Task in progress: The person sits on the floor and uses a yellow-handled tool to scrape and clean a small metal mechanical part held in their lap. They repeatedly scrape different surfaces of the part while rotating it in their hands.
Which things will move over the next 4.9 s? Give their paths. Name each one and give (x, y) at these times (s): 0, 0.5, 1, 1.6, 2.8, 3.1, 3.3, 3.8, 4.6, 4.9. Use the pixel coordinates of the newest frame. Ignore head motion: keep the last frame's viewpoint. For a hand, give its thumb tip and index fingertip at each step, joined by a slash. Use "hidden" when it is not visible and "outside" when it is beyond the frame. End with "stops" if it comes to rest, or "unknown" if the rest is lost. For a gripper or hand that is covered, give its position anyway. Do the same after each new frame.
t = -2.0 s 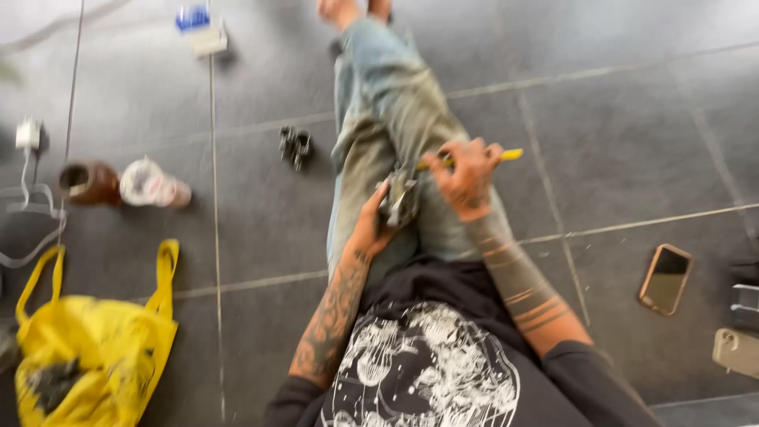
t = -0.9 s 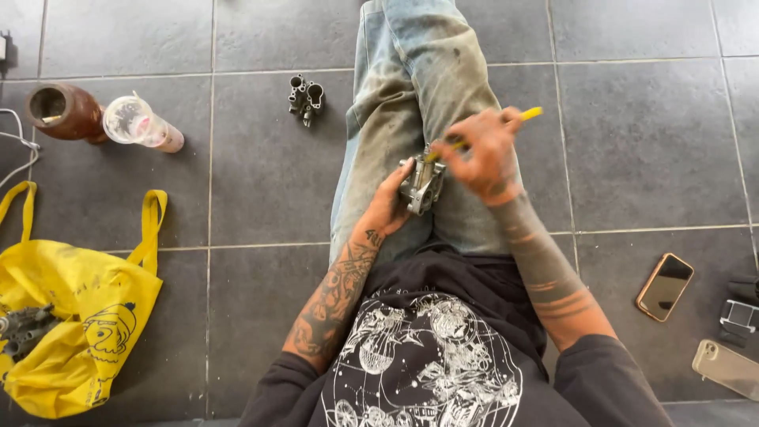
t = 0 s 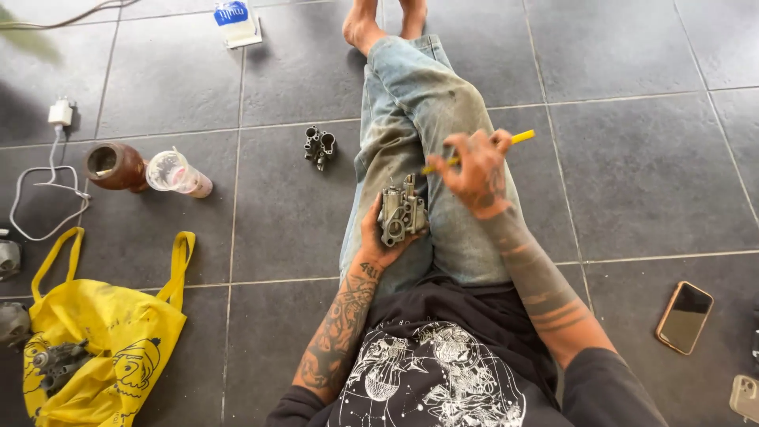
grey metal carburetor body: (402, 213) (401, 216) (408, 216) (411, 216) (428, 215) (430, 220) (428, 220) (424, 225) (387, 211) (394, 209)
yellow-handled brush: (478, 152) (477, 150) (468, 167) (479, 171) (479, 193) (486, 202) (495, 199) (474, 203) (441, 207) (451, 208)
left hand: (373, 191)/(410, 192) (372, 196)/(417, 199) (383, 194)/(420, 196) (385, 193)/(420, 199) (414, 194)/(436, 201) (422, 201)/(438, 206) (419, 201)/(437, 206) (415, 201)/(428, 207) (365, 197)/(404, 203) (371, 188)/(404, 193)
right hand: (425, 159)/(447, 147) (428, 153)/(444, 150) (422, 168)/(439, 162) (433, 163)/(448, 166) (449, 185)/(455, 188) (456, 191)/(459, 193) (461, 183)/(469, 185) (442, 198)/(447, 198) (391, 229)/(403, 203) (399, 239)/(413, 211)

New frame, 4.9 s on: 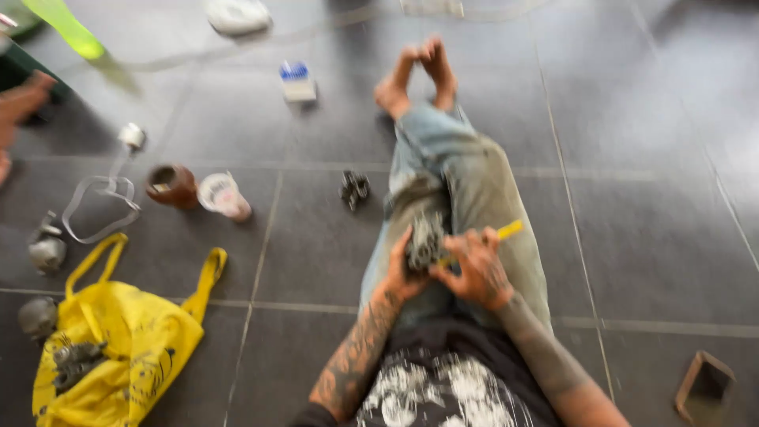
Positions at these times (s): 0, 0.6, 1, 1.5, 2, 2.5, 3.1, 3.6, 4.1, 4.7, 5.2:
yellow-handled brush: (480, 246) (484, 240) (477, 242) (482, 243) (488, 242) (487, 242) (474, 247) (469, 251) (493, 246) (489, 242) (462, 255)
left hand: (407, 222)/(436, 230) (405, 225)/(437, 236) (410, 226)/(440, 236) (420, 229)/(446, 240) (416, 226)/(443, 237) (413, 225)/(444, 238) (405, 222)/(440, 235) (409, 225)/(441, 234) (427, 230)/(446, 240) (424, 229)/(443, 238) (412, 232)/(436, 243)
right hand: (429, 270)/(445, 245) (437, 250)/(454, 231) (436, 252)/(446, 240) (443, 245)/(457, 244) (449, 244)/(464, 241) (447, 238)/(464, 239) (437, 249)/(450, 242) (431, 256)/(443, 251) (455, 240)/(469, 235) (453, 239)/(467, 235) (426, 260)/(437, 254)

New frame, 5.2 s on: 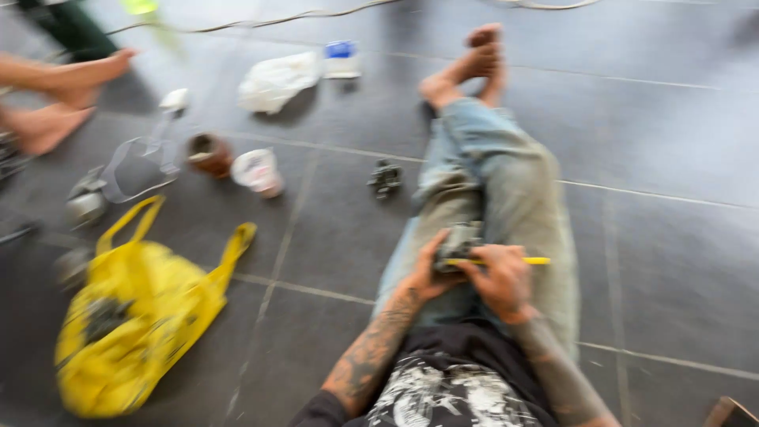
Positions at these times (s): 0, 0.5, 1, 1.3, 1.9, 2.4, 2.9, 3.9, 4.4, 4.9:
grey metal carburetor body: (459, 248) (465, 243) (461, 245) (463, 246) (464, 249) (474, 259) (462, 246) (451, 235) stops
yellow-handled brush: (497, 261) (513, 256) (520, 255) (520, 258) (518, 266) (533, 248) (530, 279) (485, 277) (479, 280) (470, 282)
left hand: (445, 230)/(468, 245) (453, 228)/(480, 239) (450, 228)/(476, 236) (453, 229)/(477, 237) (452, 231)/(474, 239) (465, 238)/(485, 246) (447, 232)/(466, 231) (433, 222)/(455, 221) (428, 221)/(457, 222) (426, 221)/(456, 230)
right hand: (458, 261)/(470, 256) (470, 254)/(486, 252) (482, 252)/(498, 252) (482, 257)/(497, 254) (483, 265)/(496, 263) (540, 249)/(510, 254) (536, 285)/(519, 269) (485, 297)/(486, 268) (481, 296)/(481, 267) (475, 300)/(466, 281)

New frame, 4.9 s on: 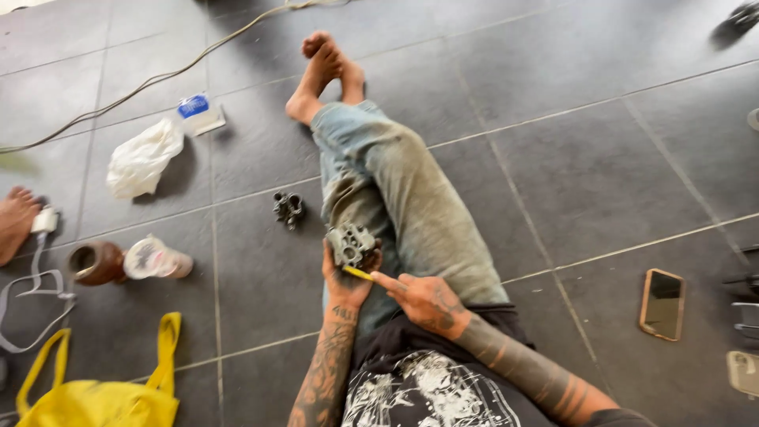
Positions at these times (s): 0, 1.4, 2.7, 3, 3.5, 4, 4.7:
yellow-handled brush: (379, 280) (394, 257) (393, 257) (394, 262) (394, 261) (382, 293) (393, 275)
left hand: (321, 239)/(358, 233) (341, 241)/(366, 236) (341, 239)/(367, 234) (333, 238)/(361, 232) (327, 238)/(360, 232) (332, 239)/(362, 233) (339, 235)/(369, 232)
right hand: (390, 295)/(376, 281) (403, 266)/(391, 243) (401, 266)/(389, 244) (402, 273)/(389, 249) (406, 272)/(392, 251) (392, 297)/(374, 280) (401, 287)/(385, 263)

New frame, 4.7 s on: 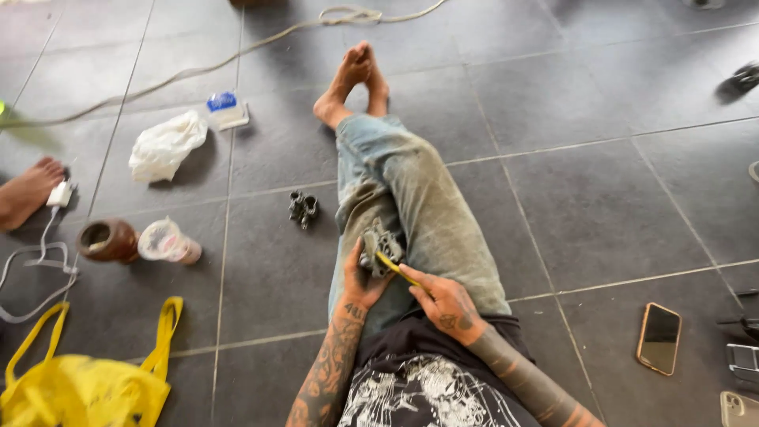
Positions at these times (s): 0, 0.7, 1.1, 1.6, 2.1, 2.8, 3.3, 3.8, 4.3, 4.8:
grey metal carburetor body: (379, 250) (375, 245) (376, 246) (390, 256) (388, 262) (387, 262) (384, 263) (386, 264) (405, 272) (417, 270)
yellow-handled brush: (407, 276) (415, 244) (418, 224) (422, 233) (441, 221) (436, 226) (432, 233) (443, 219) (451, 226) (474, 241)
left hand: (356, 234)/(384, 235) (354, 232)/(381, 237) (353, 230)/(383, 235) (370, 240)/(393, 242) (368, 241)/(393, 240) (367, 244)/(390, 241) (359, 241)/(388, 240) (361, 244)/(392, 242) (404, 266)/(411, 247) (430, 285)/(416, 251)
right hand: (413, 289)/(400, 264) (405, 249)/(404, 249) (391, 230)/(410, 228) (397, 234)/(413, 234) (413, 220)/(429, 222) (411, 218)/(424, 227) (406, 228)/(419, 233) (420, 210)/(427, 220) (431, 219)/(436, 227) (445, 241)/(458, 242)

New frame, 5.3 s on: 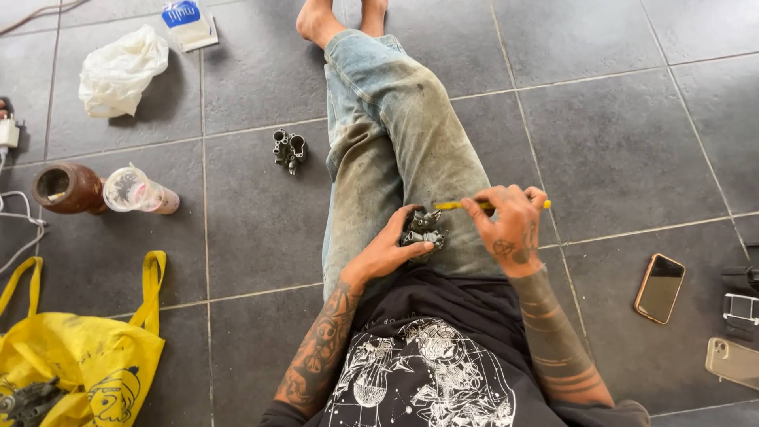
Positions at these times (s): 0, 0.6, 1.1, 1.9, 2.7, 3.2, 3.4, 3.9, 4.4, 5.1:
grey metal carburetor body: (422, 232) (419, 235) (401, 248) (385, 243) (409, 246) (410, 244) (408, 249) (389, 255) stops
yellow-handled brush: (492, 205) (498, 225) (482, 236) (442, 215) (441, 218) (446, 216) (446, 210) (419, 232) (451, 205) (427, 228)
left hand: (434, 244)/(422, 204) (429, 260)/(418, 209) (403, 248)/(396, 222) (369, 237)/(378, 217) (420, 258)/(403, 220) (426, 266)/(406, 218) (417, 272)/(401, 222) (399, 275)/(387, 228) (402, 273)/(391, 222) (400, 274)/(387, 222)
right hand: (459, 198)/(473, 203) (472, 219)/(483, 226) (463, 229)/(471, 235) (425, 214)/(433, 216) (414, 221)/(426, 218) (417, 223)/(428, 221) (423, 222)/(435, 218) (399, 242)/(407, 238) (423, 204)/(433, 207) (405, 237)/(414, 231)

